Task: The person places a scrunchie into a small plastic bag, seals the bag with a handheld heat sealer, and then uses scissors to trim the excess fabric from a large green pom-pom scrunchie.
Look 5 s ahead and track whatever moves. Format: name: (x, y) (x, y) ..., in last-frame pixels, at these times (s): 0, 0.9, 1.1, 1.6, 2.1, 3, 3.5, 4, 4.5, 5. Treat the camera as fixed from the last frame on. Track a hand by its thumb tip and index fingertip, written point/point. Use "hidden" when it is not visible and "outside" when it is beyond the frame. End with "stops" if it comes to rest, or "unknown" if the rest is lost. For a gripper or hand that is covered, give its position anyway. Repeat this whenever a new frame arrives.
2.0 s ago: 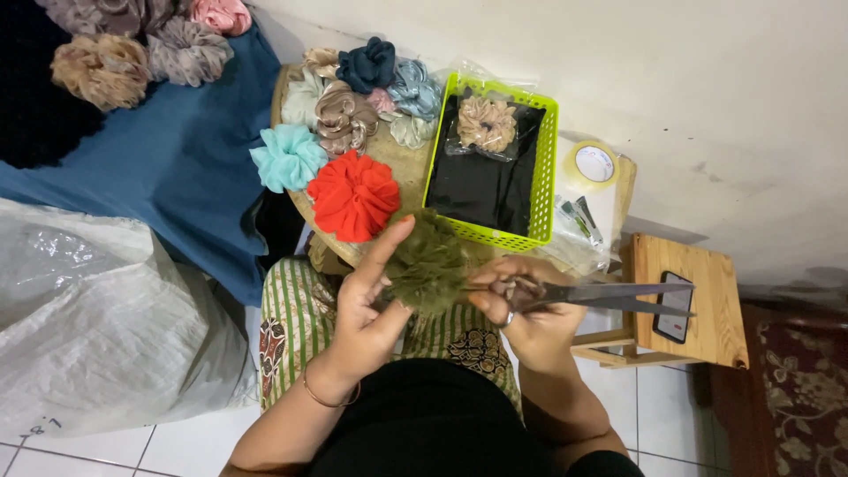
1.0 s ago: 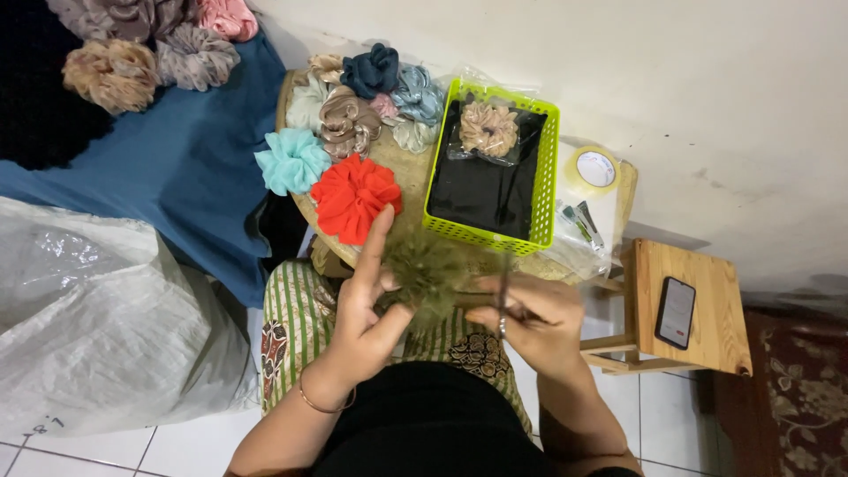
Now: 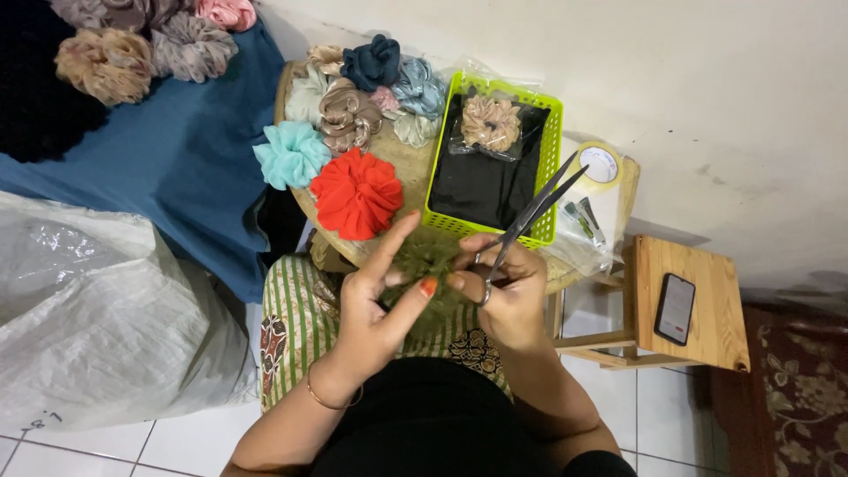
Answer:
olive green fluffy scrunchie: (427, 264) (426, 259) (429, 264) (433, 263) (428, 265) (423, 263) (431, 263) (436, 269) (429, 264) (442, 275)
metal scissors: (517, 229) (451, 291) (461, 288) (495, 297) (545, 307) (497, 311) (472, 293) (535, 286) (482, 310) (543, 279)
left hand: (428, 292)/(416, 218) (414, 288)/(402, 200) (425, 287)/(401, 199) (426, 300)/(418, 222) (434, 289)/(401, 205) (429, 284)/(395, 201) (429, 304)/(412, 208) (424, 300)/(412, 204) (432, 289)/(414, 207) (439, 299)/(431, 223)
right hand: (450, 276)/(471, 245) (457, 318)/(470, 279) (463, 303)/(462, 284) (445, 294)/(460, 276) (469, 308)/(486, 291) (473, 317)/(478, 288) (510, 313)/(493, 278) (477, 306)/(496, 271) (437, 303)/(445, 294) (455, 298)/(484, 250)

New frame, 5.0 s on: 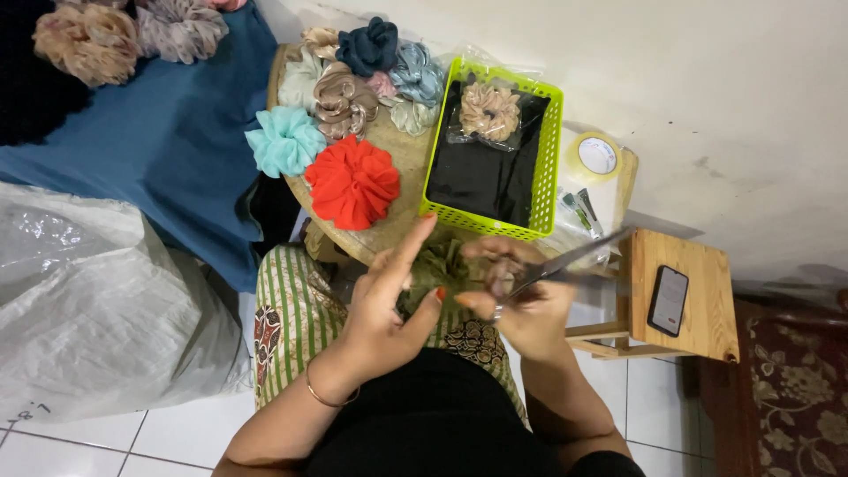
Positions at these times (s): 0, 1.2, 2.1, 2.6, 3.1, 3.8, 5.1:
olive green fluffy scrunchie: (437, 268) (430, 267) (422, 256) (433, 259) (434, 276) (433, 258) (428, 259)
metal scissors: (541, 272) (469, 286) (488, 322) (551, 298) (460, 235) (494, 305) (497, 292)
left hand: (434, 292)/(426, 214) (415, 303)/(397, 202) (425, 284)/(398, 200) (426, 299)/(422, 226) (430, 315)/(429, 225) (427, 304)/(414, 214) (425, 290)/(399, 205)
right hand: (451, 291)/(481, 242) (489, 293)/(477, 269) (439, 299)/(451, 295) (473, 298)/(498, 267) (457, 245)/(469, 217) (437, 292)/(454, 282) (467, 297)/(472, 281)

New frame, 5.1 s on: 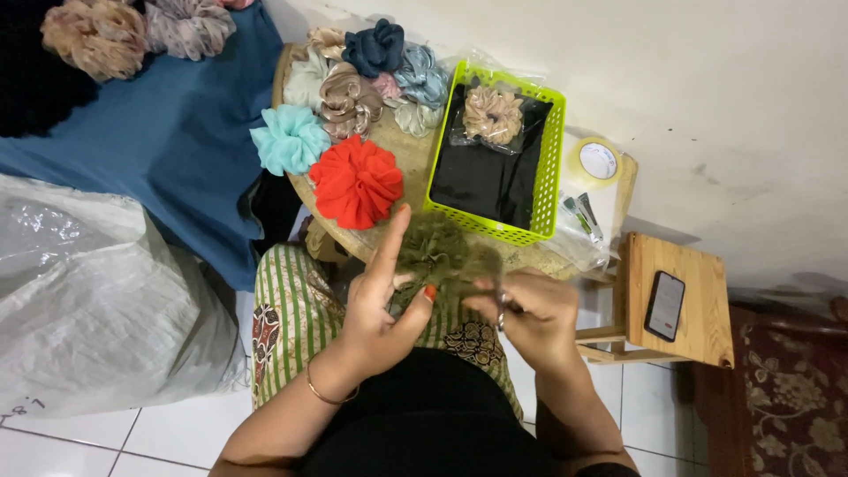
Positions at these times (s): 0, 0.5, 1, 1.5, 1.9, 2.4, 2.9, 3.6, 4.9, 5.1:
olive green fluffy scrunchie: (433, 260) (430, 253) (426, 256) (432, 262) (436, 262) (426, 239) (425, 248) (419, 238) (436, 255) (432, 258)
metal scissors: (500, 294) (519, 295) (514, 305) (585, 276) (532, 237) (504, 255) (545, 232) (499, 279) (463, 276) (480, 280)
left hand: (430, 291)/(406, 206) (428, 301)/(436, 242) (398, 268)/(391, 206) (429, 288)/(414, 212) (433, 294)/(428, 221) (442, 273)/(416, 198) (442, 271)/(417, 190) (423, 272)/(393, 190) (436, 282)/(396, 190) (435, 282)/(395, 191)
right hand: (469, 299)/(475, 282) (442, 288)/(465, 265) (442, 298)/(458, 278) (477, 282)/(494, 247) (453, 260)/(475, 232) (432, 268)/(454, 246) (460, 245)/(481, 218) (438, 279)/(458, 259) (474, 296)/(485, 256) (484, 283)/(485, 267)

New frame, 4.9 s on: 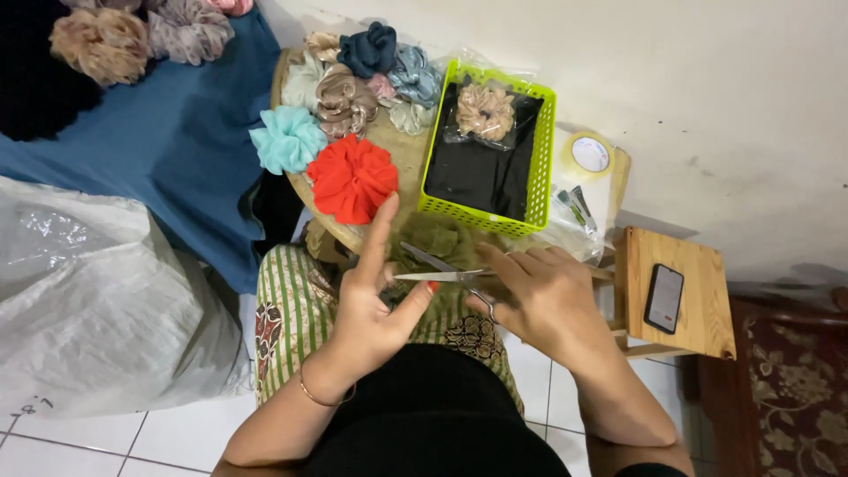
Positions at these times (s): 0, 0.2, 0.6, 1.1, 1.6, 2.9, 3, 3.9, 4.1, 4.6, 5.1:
metal scissors: (461, 276) (477, 280) (509, 300) (498, 300) (507, 298) (503, 288) (537, 265) (466, 265) (471, 265) (471, 272) (496, 281)
left hand: (433, 283)/(391, 192) (432, 282)/(390, 194) (412, 290)/(393, 198) (419, 280)/(387, 196) (411, 286)/(385, 205) (421, 282)/(376, 196) (421, 280)/(375, 193) (424, 289)/(381, 204) stops
right hand: (472, 296)/(482, 256) (482, 283)/(483, 267) (450, 295)/(461, 258) (447, 296)/(459, 273) (439, 295)/(462, 278) (473, 283)/(479, 271) (484, 282)/(500, 257) (469, 283)/(488, 245) (472, 276)/(484, 248) (458, 285)/(483, 251) (475, 274)/(486, 265)

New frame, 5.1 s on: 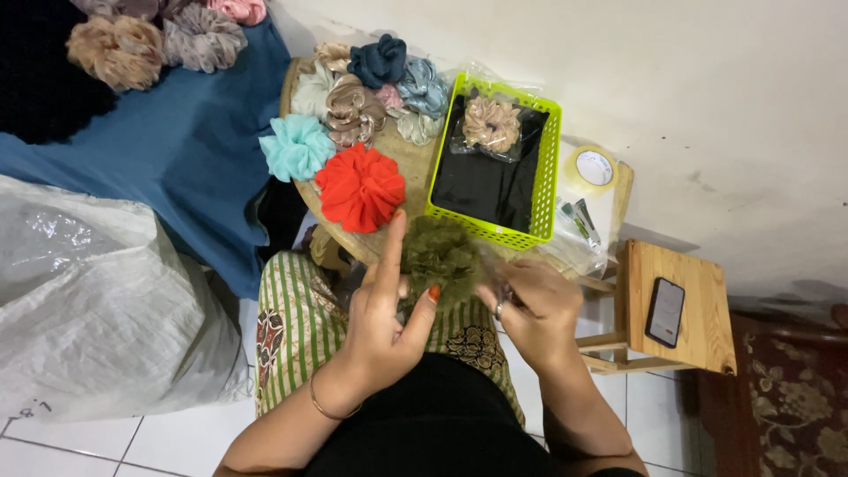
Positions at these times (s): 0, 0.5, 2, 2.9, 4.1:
metal scissors: (501, 288) (502, 292) (494, 291) (495, 297) (491, 312)
left hand: (430, 291)/(394, 214) (435, 303)/(420, 234) (441, 302)/(414, 214) (429, 301)/(416, 238) (430, 287)/(392, 202)
right hand: (480, 280)/(491, 272) (459, 285)/(475, 251) (447, 298)/(473, 244) (471, 334)/(489, 272) (482, 377)/(474, 318)

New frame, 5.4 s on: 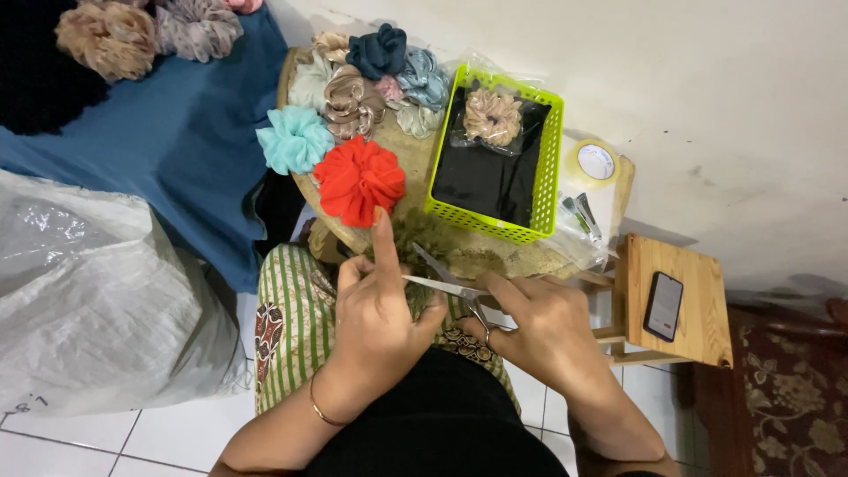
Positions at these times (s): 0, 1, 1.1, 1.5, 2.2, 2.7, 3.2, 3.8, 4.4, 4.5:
olive green fluffy scrunchie: (421, 270) (438, 259) (441, 262) (432, 255) (434, 254) (426, 255) (438, 267) (437, 267) (442, 270) (435, 266)
metal scissors: (465, 291) (570, 287) (561, 290) (500, 282) (521, 281) (509, 290) (528, 288) (563, 303) (527, 257) (507, 268)
left hand: (432, 294)/(374, 212) (437, 298)/(385, 199) (442, 301)/(393, 199) (431, 303)/(392, 208) (429, 294)/(394, 214) (434, 275)/(400, 203) (407, 285)/(411, 217) (434, 280)/(400, 206) (436, 294)/(414, 206) (440, 284)/(403, 197)
right hand: (470, 320)/(476, 284) (490, 290)/(512, 258) (483, 285)/(504, 256) (455, 280)/(468, 261) (459, 280)/(487, 248) (450, 293)/(458, 281) (459, 280)/(475, 253) (474, 286)/(500, 250) (448, 259)/(472, 242) (443, 266)/(466, 250)

